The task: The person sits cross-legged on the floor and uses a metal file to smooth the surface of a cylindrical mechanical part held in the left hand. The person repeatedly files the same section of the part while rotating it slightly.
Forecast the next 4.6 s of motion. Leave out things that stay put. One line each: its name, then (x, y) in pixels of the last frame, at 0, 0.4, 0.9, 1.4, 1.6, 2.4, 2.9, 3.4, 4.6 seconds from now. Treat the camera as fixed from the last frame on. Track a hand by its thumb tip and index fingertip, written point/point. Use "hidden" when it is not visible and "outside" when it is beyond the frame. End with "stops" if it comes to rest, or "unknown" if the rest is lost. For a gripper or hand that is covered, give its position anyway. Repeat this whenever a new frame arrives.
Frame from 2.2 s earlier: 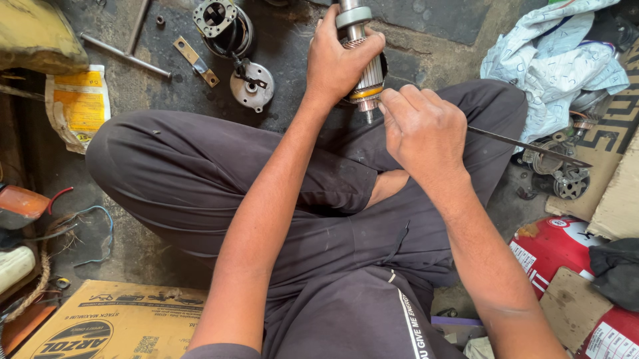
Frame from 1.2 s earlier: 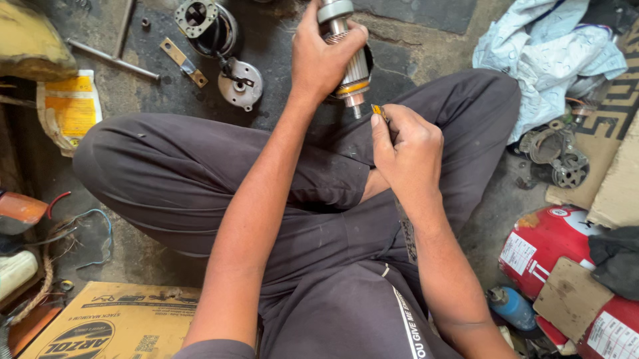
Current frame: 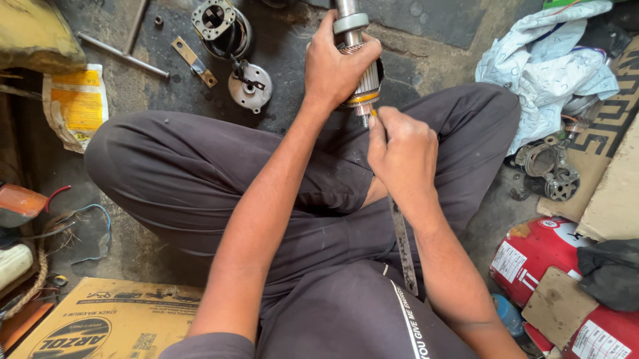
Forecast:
right hand: (372, 116)/(378, 119) (374, 117)/(379, 121) (373, 117)/(380, 117) (373, 111)/(382, 116) (374, 113)/(381, 113) (388, 129)/(392, 118) (372, 123)/(380, 120) (373, 124)/(381, 122) (372, 118)/(377, 114)

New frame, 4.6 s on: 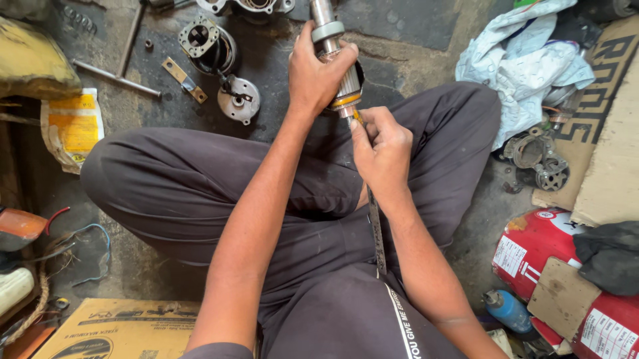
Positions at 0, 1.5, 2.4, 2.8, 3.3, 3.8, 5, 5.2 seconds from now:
flat metal blade with yellow tip: (372, 202) (377, 213) (375, 206) (378, 210) (378, 207) (378, 206) (390, 213) (382, 207)
right hand: (355, 122)/(359, 119) (358, 133)/(362, 131) (357, 128)/(362, 129) (357, 125)/(361, 128) (358, 131)/(362, 133) (357, 126)/(363, 129) (378, 140)/(385, 134) (361, 133)/(366, 129)

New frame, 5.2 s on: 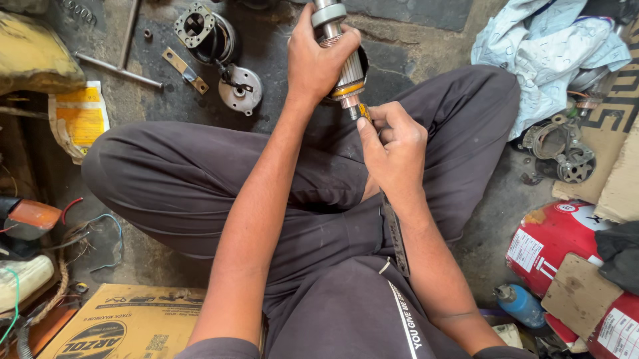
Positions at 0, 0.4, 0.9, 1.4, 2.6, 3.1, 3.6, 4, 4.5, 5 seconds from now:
flat metal blade with yellow tip: (385, 197) (384, 197) (394, 208) (433, 191) (470, 129) (464, 128) (465, 132) (456, 155) (475, 202) (446, 157)
left hand: (353, 31)/(336, 22) (351, 30)/(335, 21) (352, 32)/(335, 19) (351, 30)/(332, 18) (354, 29)/(333, 13) (354, 28)/(334, 19) (355, 27)/(333, 24) (354, 27)/(333, 26) (358, 32)/(328, 9) (354, 25)/(336, 11)
right hand: (364, 120)/(369, 116) (360, 120)/(365, 118) (363, 116)/(369, 116) (364, 110)/(365, 106) (370, 107)/(373, 102) (361, 100)/(362, 95) (365, 104)/(367, 96) (364, 102)/(371, 93) (402, 142)/(413, 125) (363, 100)/(369, 95)

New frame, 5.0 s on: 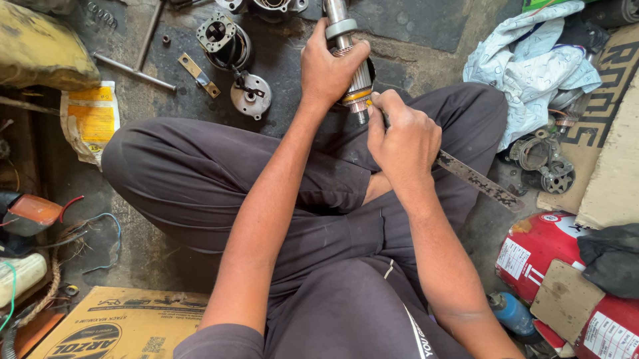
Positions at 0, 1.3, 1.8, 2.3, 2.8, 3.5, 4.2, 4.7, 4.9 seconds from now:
flat metal blade with yellow tip: (445, 161) (485, 179) (441, 168) (437, 172) (446, 178) (424, 177) stops
right hand: (371, 107)/(377, 103) (421, 107)/(431, 95) (375, 107)/(380, 103) (373, 119)/(379, 119) (386, 114)/(393, 109) (371, 112)/(378, 111) (371, 110)/(379, 105) (372, 115)/(378, 112) (372, 116)/(379, 111)

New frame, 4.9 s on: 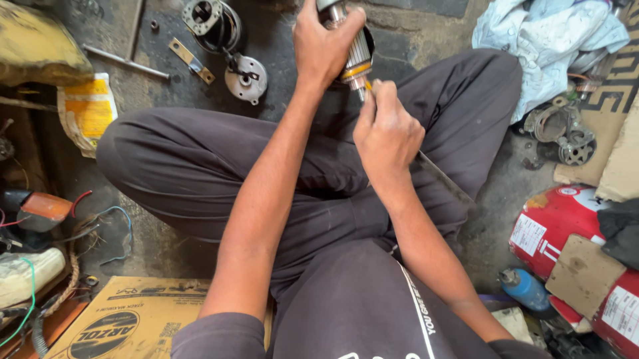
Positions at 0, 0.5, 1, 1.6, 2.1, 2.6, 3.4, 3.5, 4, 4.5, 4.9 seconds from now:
flat metal blade with yellow tip: (420, 156) (420, 156) (418, 154) (417, 159) (493, 176) (452, 150) (426, 152) (422, 153) (417, 149) (413, 156) (416, 157)
right hand: (368, 91)/(375, 85) (368, 91)/(375, 91) (369, 91)/(380, 90) (368, 92)/(377, 92) (374, 136)/(381, 124) (379, 88)/(386, 86) (369, 85)/(376, 83) (368, 88)/(374, 85) (371, 87)/(378, 88) stops

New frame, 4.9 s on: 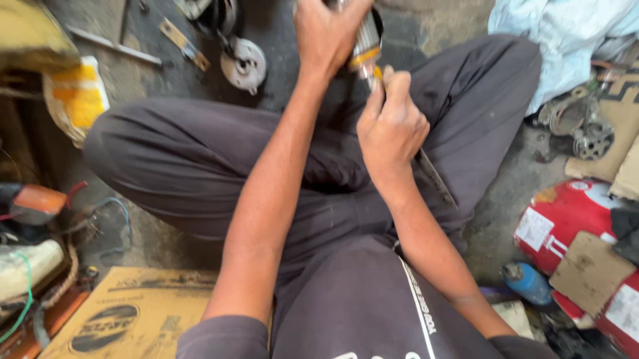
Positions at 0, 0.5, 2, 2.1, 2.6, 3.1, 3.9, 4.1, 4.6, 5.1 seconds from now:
cylindrical metal motor armature: (355, 25) (355, 26) (351, 24) (351, 22) (350, 25) (341, 8) (347, 1) (349, 7) stops
flat metal blade with yellow tip: (421, 155) (421, 163) (437, 150) (435, 140) (453, 152) (451, 155) (407, 172) (399, 176) (392, 180) (389, 183)
left hand: outside (362, 0)/(336, 7) outside outside (361, 1)/outside outside (371, 13)/outside (372, 13)/outside stops
right hand: (375, 80)/(385, 81) (361, 99)/(376, 95) (369, 79)/(380, 82) (369, 73)/(380, 78) (370, 97)/(380, 94) (401, 92)/(410, 84) (385, 90)/(393, 83) (374, 88)/(381, 84) (368, 88)/(376, 86) (367, 88)/(374, 84)

